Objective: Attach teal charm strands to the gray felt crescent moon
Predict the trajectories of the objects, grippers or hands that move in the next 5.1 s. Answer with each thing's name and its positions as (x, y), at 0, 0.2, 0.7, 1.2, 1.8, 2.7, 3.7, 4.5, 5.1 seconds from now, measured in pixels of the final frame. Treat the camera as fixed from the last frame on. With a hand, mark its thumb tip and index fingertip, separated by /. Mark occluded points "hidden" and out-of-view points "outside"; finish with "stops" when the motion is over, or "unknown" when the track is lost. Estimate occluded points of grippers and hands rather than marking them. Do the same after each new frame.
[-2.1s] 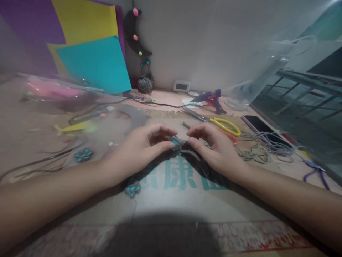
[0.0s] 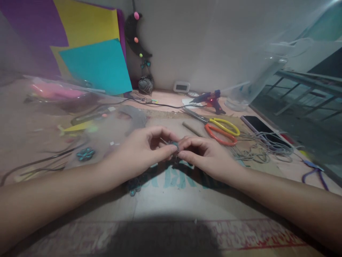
gray cord with teal heart and paw charms: (176, 147) (176, 147) (177, 148) (177, 146) (176, 148) (175, 144) (190, 127) (211, 131) (230, 99)
left hand: (177, 146)/(176, 144) (177, 147)/(175, 144) (179, 149)/(176, 145) (178, 145)/(175, 142) (176, 150)/(174, 145) (174, 141)/(179, 127) (145, 107)/(149, 117) (210, 103)/(199, 116) (210, 138)/(206, 130)
right hand: (177, 154)/(178, 157) (179, 152)/(180, 155) (180, 152)/(181, 155) (180, 152)/(182, 155) (177, 154)/(181, 158) (193, 130)/(188, 128) (213, 89)/(208, 96) (223, 68)/(223, 79) unknown

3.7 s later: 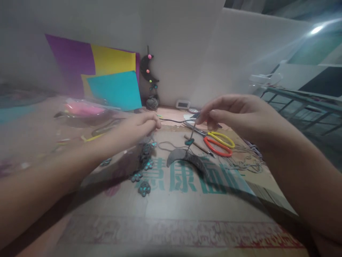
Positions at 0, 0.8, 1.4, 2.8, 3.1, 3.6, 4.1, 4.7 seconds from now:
gray felt crescent moon: (188, 157) (188, 157) (188, 157) (188, 153) (182, 142) (182, 126) (195, 108) (177, 100)
gray cord with teal heart and paw charms: (190, 139) (203, 142) (214, 123) (207, 133) (219, 152) (188, 151) (204, 156) (198, 147)
left hand: (156, 123)/(158, 131) (203, 124)/(197, 131) (205, 148)/(203, 142) (176, 149)/(177, 148) (173, 125)/(174, 116) (172, 101)/(176, 98) (187, 115)/(181, 134) (182, 120)/(184, 119)
right hand: (205, 114)/(201, 119) (208, 105)/(209, 111) (232, 54)/(230, 72) (226, 90)/(224, 89) (221, 109)/(217, 109) (184, 135)/(188, 140) (198, 120)/(202, 127) (202, 122)/(192, 114)

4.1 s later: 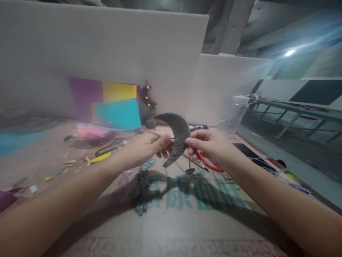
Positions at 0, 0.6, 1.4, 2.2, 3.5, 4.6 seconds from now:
gray felt crescent moon: (180, 131) (164, 126) (173, 126) (181, 127) (182, 138) (178, 162)
gray cord with teal heart and paw charms: (190, 171) (186, 163) (179, 175) (184, 177) (184, 200) (178, 184)
left hand: (174, 137)/(173, 152) (171, 141)/(172, 140) (175, 144)/(175, 148) (184, 159)/(189, 159) (185, 164)/(173, 177) (174, 155)/(177, 156)
right hand: (183, 140)/(188, 145) (186, 141)/(180, 134) (180, 154)/(176, 158) (181, 144)/(177, 146) (181, 149)/(180, 144) (176, 154)/(177, 156)

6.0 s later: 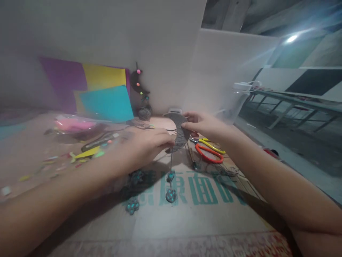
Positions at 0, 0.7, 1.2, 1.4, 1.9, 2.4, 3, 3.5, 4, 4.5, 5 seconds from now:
gray felt crescent moon: (180, 128) (177, 113) (177, 115) (176, 115) (168, 109) (165, 107) (171, 106) (172, 108) (175, 109) (175, 107) (179, 112)
gray cord with teal heart and paw charms: (171, 176) (168, 174) (168, 186) (159, 172) (156, 165) (153, 162) (162, 156) (164, 155) (165, 153) (167, 154) (167, 161)
left hand: (167, 144)/(172, 147) (165, 129)/(175, 125) (158, 131)/(174, 127) (159, 132)/(169, 126) (154, 120)/(160, 122) (156, 122)/(160, 120) (165, 122)/(155, 124) (168, 133)/(167, 140) (174, 132)/(176, 134) (173, 130)/(177, 134) (177, 141)/(177, 151)
right hand: (181, 128)/(177, 123) (178, 127)/(175, 121) (180, 119)/(175, 114) (172, 131)/(167, 123) (166, 116)/(161, 110) (163, 126)/(157, 115) (166, 122)/(167, 115) (168, 119)/(168, 114) (169, 121)/(170, 117) (169, 120)/(170, 117) (169, 124)/(173, 125)

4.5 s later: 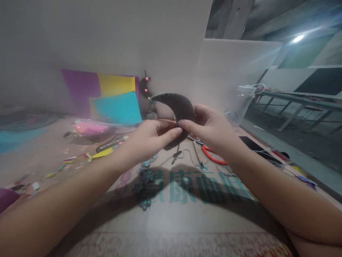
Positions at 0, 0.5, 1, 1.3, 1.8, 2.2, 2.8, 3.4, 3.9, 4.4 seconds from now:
gray felt crescent moon: (183, 111) (187, 115) (179, 150) (179, 158) stops
gray cord with teal heart and paw charms: (177, 154) (178, 160) (184, 185) (185, 180) (186, 180) (186, 180) (183, 173) stops
blue hot glue gun: hidden hidden (202, 124) (202, 124) (202, 124) (202, 124) (200, 131) (196, 143) stops
left hand: (183, 132)/(185, 135) (187, 141)/(186, 151) (167, 153)/(163, 157) (175, 158)/(178, 158) (182, 154)/(183, 156) (190, 157)/(187, 160) (171, 148)/(170, 154) (172, 151)/(171, 155) stops
right hand: (178, 123)/(179, 120) (180, 126)/(183, 127) (177, 152)/(179, 154) (177, 149)/(177, 140) (211, 128)/(215, 131) (202, 132)/(204, 129) unknown

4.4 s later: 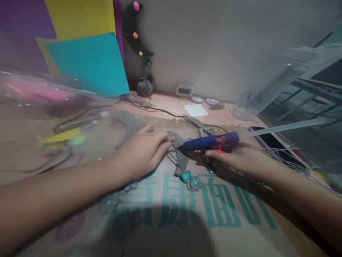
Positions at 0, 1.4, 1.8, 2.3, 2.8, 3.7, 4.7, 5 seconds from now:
blue hot glue gun: (214, 143) (220, 148) (221, 147) (223, 145) (224, 151) (221, 149) stops
right hand: (203, 151)/(202, 149) (209, 158)/(208, 154) (210, 157)/(209, 156) (211, 155)/(208, 150) (210, 155)/(211, 153) (208, 155)/(208, 152) stops

